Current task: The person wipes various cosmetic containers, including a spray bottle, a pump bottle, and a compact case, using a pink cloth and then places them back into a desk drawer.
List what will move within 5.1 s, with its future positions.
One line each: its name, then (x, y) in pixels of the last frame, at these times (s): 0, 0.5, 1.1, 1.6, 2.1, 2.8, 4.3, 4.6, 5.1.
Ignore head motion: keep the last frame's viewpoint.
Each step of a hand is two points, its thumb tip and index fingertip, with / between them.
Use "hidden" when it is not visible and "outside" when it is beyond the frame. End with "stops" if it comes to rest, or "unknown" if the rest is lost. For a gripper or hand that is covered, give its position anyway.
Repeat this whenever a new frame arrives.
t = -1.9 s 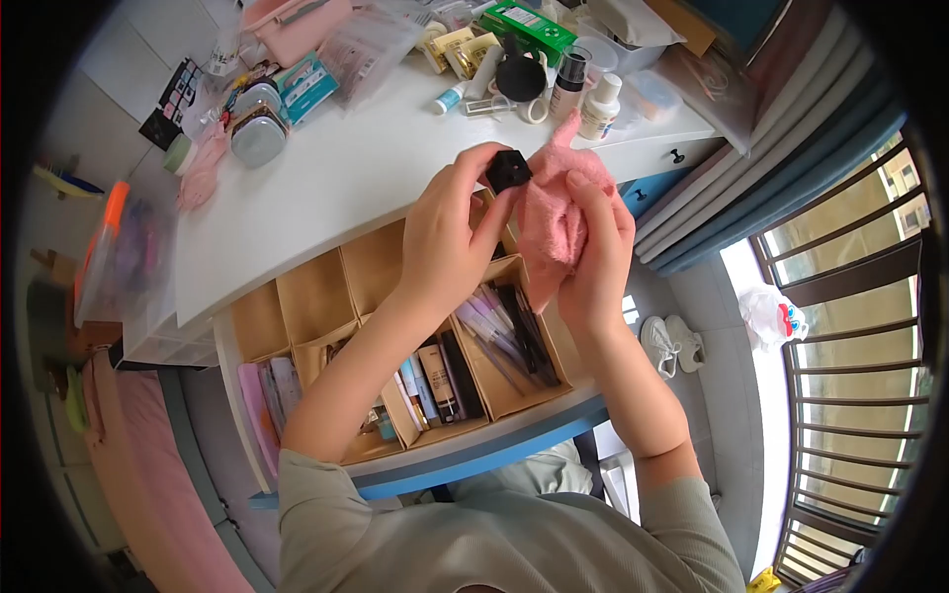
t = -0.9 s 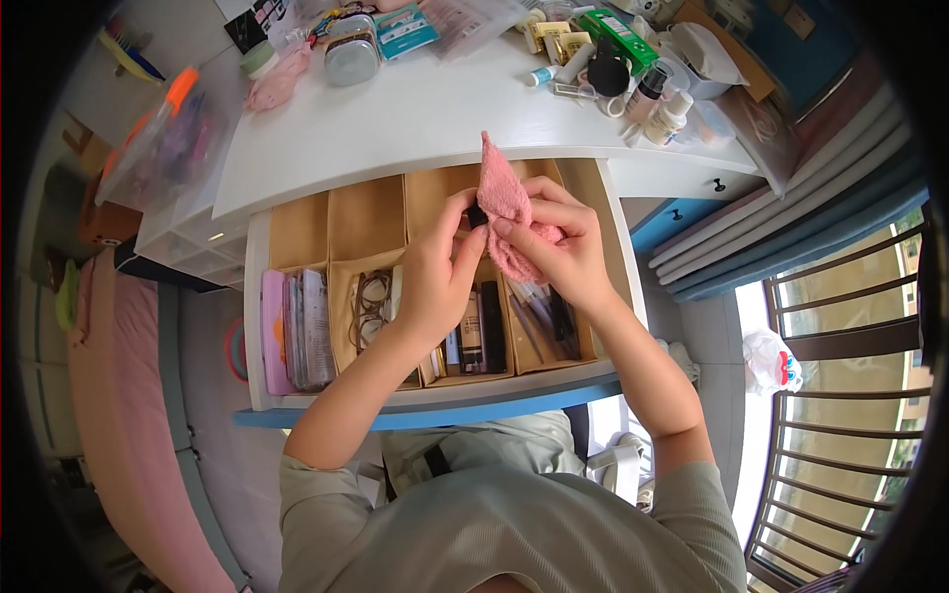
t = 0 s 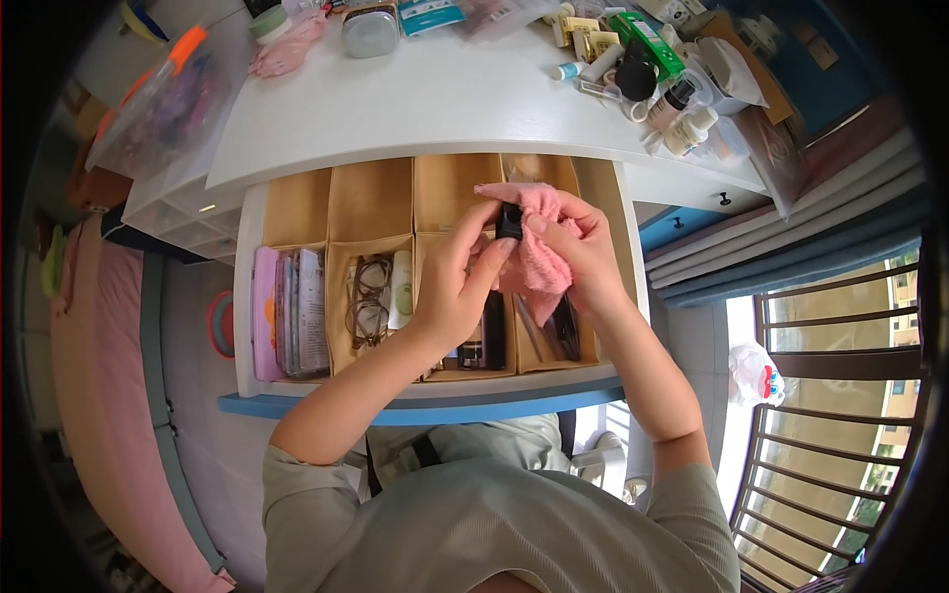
pink cloth: (538, 249) (530, 252) (523, 250) (530, 242) (528, 254) (541, 239) (541, 229) (510, 252) (517, 250)
left hand: (507, 247)/(503, 214) (493, 221)/(525, 224) (496, 221)/(523, 230) (476, 213)/(520, 241) (484, 216)/(535, 240) (504, 244)/(503, 207) (504, 251)/(485, 233) (491, 257)/(471, 257) (492, 256)/(475, 250)
right hand: (537, 213)/(519, 203) (518, 218)/(515, 214) (509, 238)/(512, 225) (518, 232)/(509, 212) (512, 232)/(498, 213) (533, 203)/(516, 193) (549, 191)/(523, 192) (497, 240)/(497, 213) (505, 231)/(499, 226)

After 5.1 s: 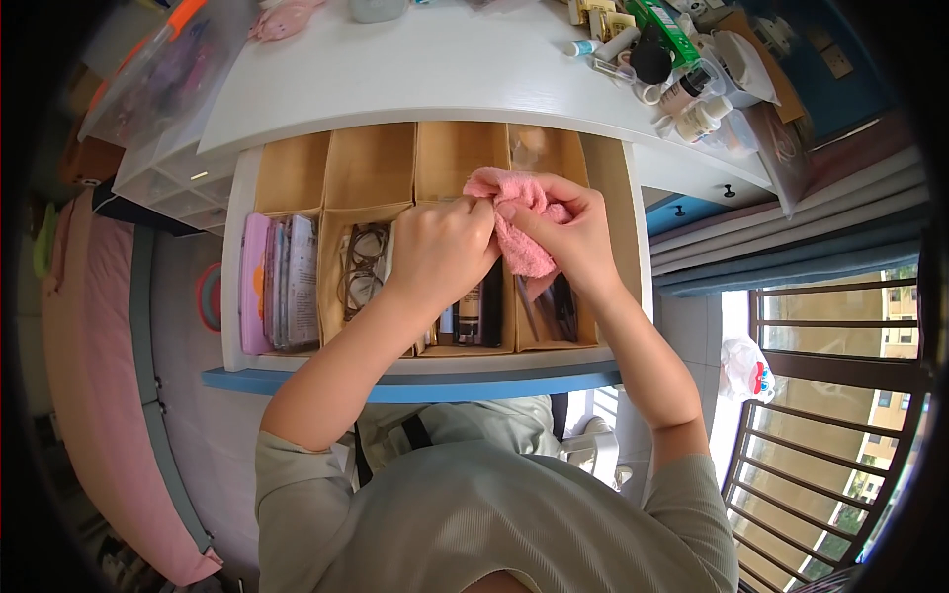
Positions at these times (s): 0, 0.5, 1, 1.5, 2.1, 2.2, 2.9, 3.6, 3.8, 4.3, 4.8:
pink cloth: (522, 222) (542, 213) (630, 181) (623, 187) (564, 191) (557, 191) (566, 172) (614, 177) (607, 178) (618, 175) (567, 192)
small clear plastic funnel: hidden hidden hidden hidden hidden hidden hidden (616, 85) (614, 85) (604, 86) (542, 132)
left hand: (494, 229)/(478, 221) (512, 217)/(488, 209) (527, 198)/(501, 200) (561, 176)/(557, 171) (538, 164)/(536, 149) (538, 160)/(539, 139) (540, 116)/(532, 131) (620, 91)/(609, 83) (619, 90)/(612, 86) (590, 89)/(586, 85) (533, 143)/(530, 149)
right hand: (511, 202)/(504, 197) (545, 170)/(518, 162) (664, 137)/(643, 121) (659, 141)/(643, 127) (624, 137)/(613, 163) (591, 155)/(583, 164) (608, 142)/(584, 141) (653, 167)/(628, 152) (647, 169)/(620, 154) (654, 162)/(633, 152) (581, 153)/(558, 144)

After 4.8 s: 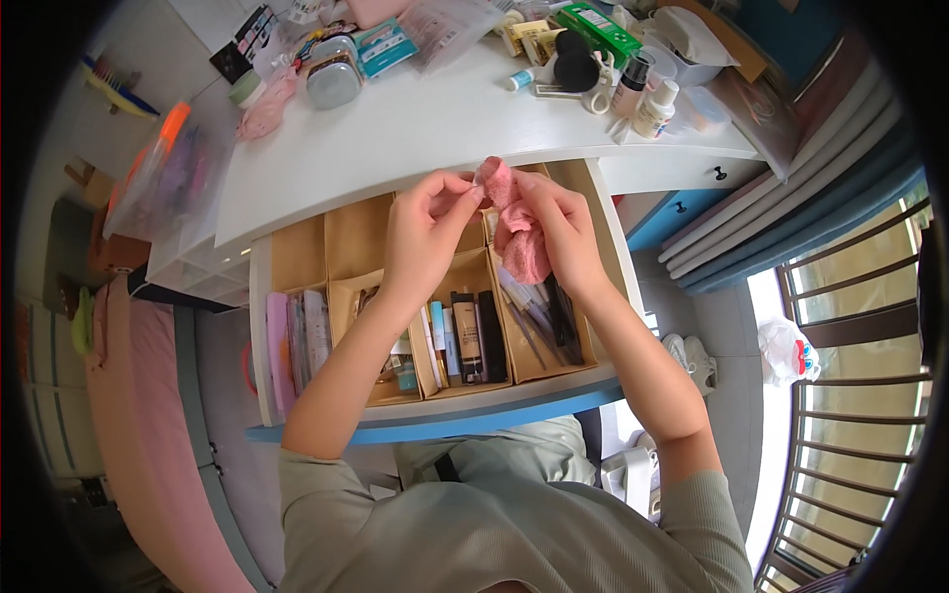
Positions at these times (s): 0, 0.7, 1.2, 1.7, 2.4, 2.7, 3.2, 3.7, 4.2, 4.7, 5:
pink cloth: (517, 230) (493, 247) (503, 257) (498, 249) (482, 240) (487, 259) (483, 258) (484, 253) (480, 249) (497, 227) (492, 258)
small clear plastic funnel: (483, 179) (471, 246) (468, 235) (459, 228) (440, 226) (443, 227) (452, 243) (457, 236) (461, 245) (445, 234) (461, 244)
left hand: (476, 193)/(477, 198) (454, 244)/(470, 237) (465, 254)/(466, 239) (448, 245)/(456, 233) (436, 237)/(439, 232) (432, 233)/(436, 224) (449, 242)/(443, 226) (449, 241)/(474, 265) (465, 259)/(482, 270) (441, 251)/(469, 258) (464, 264)/(480, 279)
right hand: (520, 190)/(500, 186) (479, 249)/(482, 238) (485, 217)/(479, 227) (473, 235)/(477, 231) (471, 233)/(474, 235) (467, 236)/(468, 239) (467, 253)/(460, 231) (474, 233)/(469, 224) (477, 249)/(468, 227) (498, 212)/(490, 198) (482, 251)/(472, 229)

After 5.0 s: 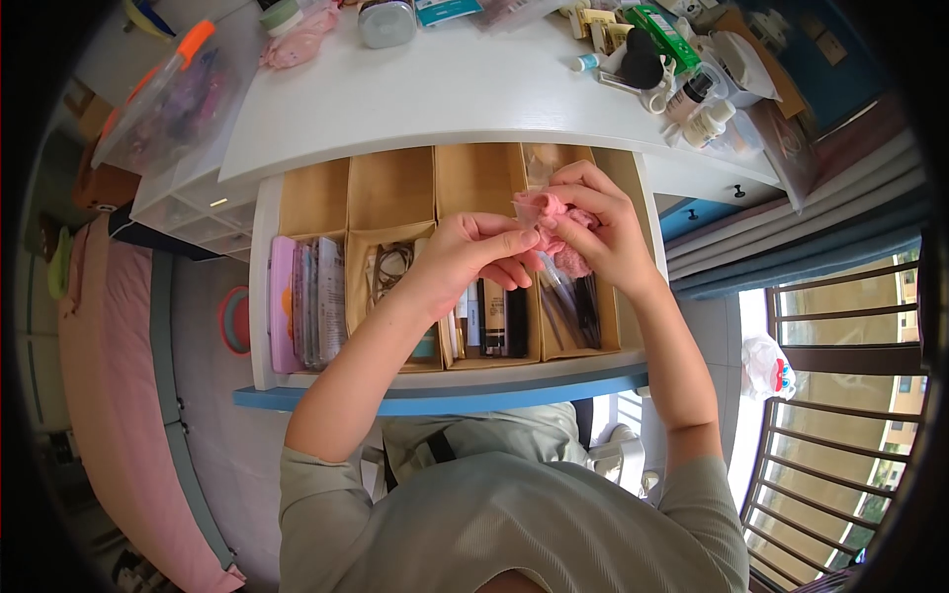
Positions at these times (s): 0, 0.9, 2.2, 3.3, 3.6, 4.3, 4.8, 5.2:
pink cloth: (556, 230) (554, 223) (524, 228) (544, 269) (523, 234) (544, 229) (559, 227) (615, 185)
small clear plastic funnel: (526, 211) (527, 198) (501, 199) (512, 206) (499, 196) (502, 193) (519, 192) (543, 179)
left hand: (530, 231)/(537, 250) (519, 218)/(536, 242) (487, 184)/(502, 214) (499, 198)/(493, 223) (487, 182)/(497, 221) (479, 182)/(463, 228) (500, 199)/(507, 226) (526, 194)/(533, 196)
right hand: (547, 221)/(539, 197) (546, 217)/(541, 191) (518, 231)/(511, 209) (543, 203)/(502, 221) (524, 240)/(509, 222) (529, 217)/(528, 202) (549, 198)/(539, 191) (632, 144)/(614, 144)

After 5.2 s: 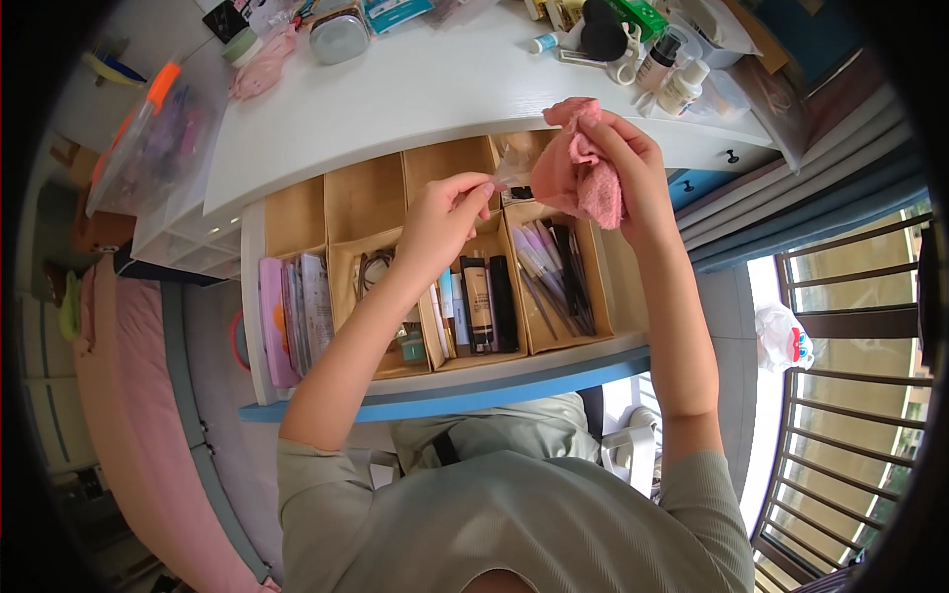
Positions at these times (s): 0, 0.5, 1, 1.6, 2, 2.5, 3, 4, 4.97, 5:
pink cloth: (578, 166) (583, 160) (572, 172) (651, 155) (681, 190) (659, 197) (638, 204) (601, 226) (633, 205) (634, 205)
translucent plastic spatula: hidden hidden hidden hidden (639, 106) (634, 105) (595, 137) (537, 186) hidden hidden
left hand: (492, 187)/(501, 187) (520, 175)/(518, 159) (546, 165)/(557, 113) (586, 120)/(595, 112) (645, 131)/(635, 122) (625, 116)/(616, 113) (561, 145)/(555, 145) (505, 176)/(500, 173) (624, 102)/(615, 97) (625, 103)/(616, 98)
right hand: (590, 119)/(572, 122) (606, 113)/(582, 113) (585, 124)/(561, 117) (692, 127)/(669, 127) (717, 166)/(690, 157) (694, 170)/(663, 166) (660, 158)/(643, 136) (592, 185)/(586, 167) (653, 178)/(632, 174) (654, 179)/(633, 175)

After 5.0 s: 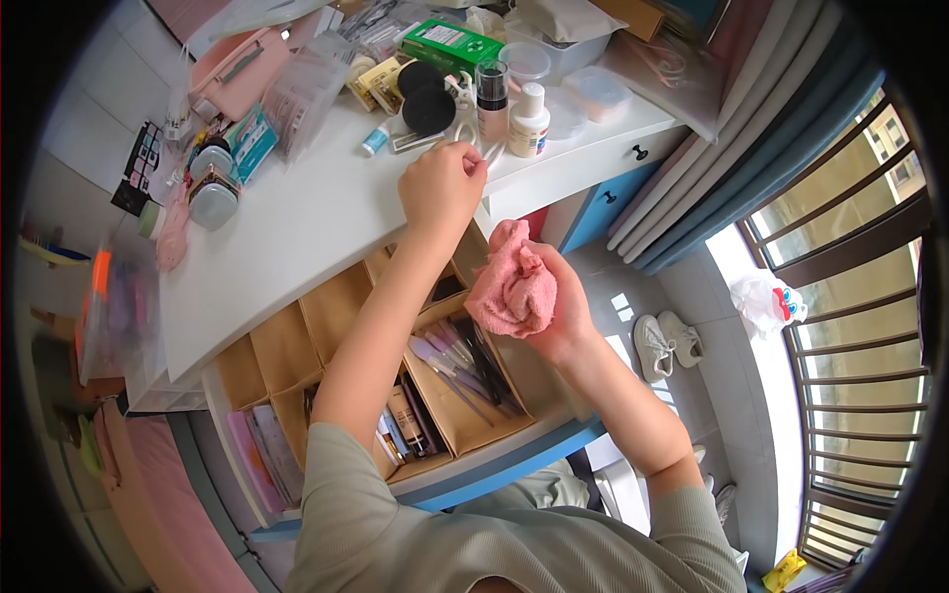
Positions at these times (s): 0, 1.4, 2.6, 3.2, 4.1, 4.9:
pink cloth: (513, 282) (388, 372) (374, 381) (377, 387) (386, 391) (385, 372)
small white plastic tweezers: (492, 153) (328, 371) (327, 368) (331, 374) (352, 364) (349, 372)
left hand: (483, 163)/(473, 161) (344, 369)/(335, 342) (345, 368)/(339, 358) (346, 378)/(347, 367) (356, 379)/(359, 369) (356, 385)/(356, 380)
right hand: (527, 244)/(504, 249) (345, 358)/(354, 348) (340, 354)/(339, 347) (349, 361)/(346, 347) (373, 368)/(368, 355) (375, 338)/(370, 332)

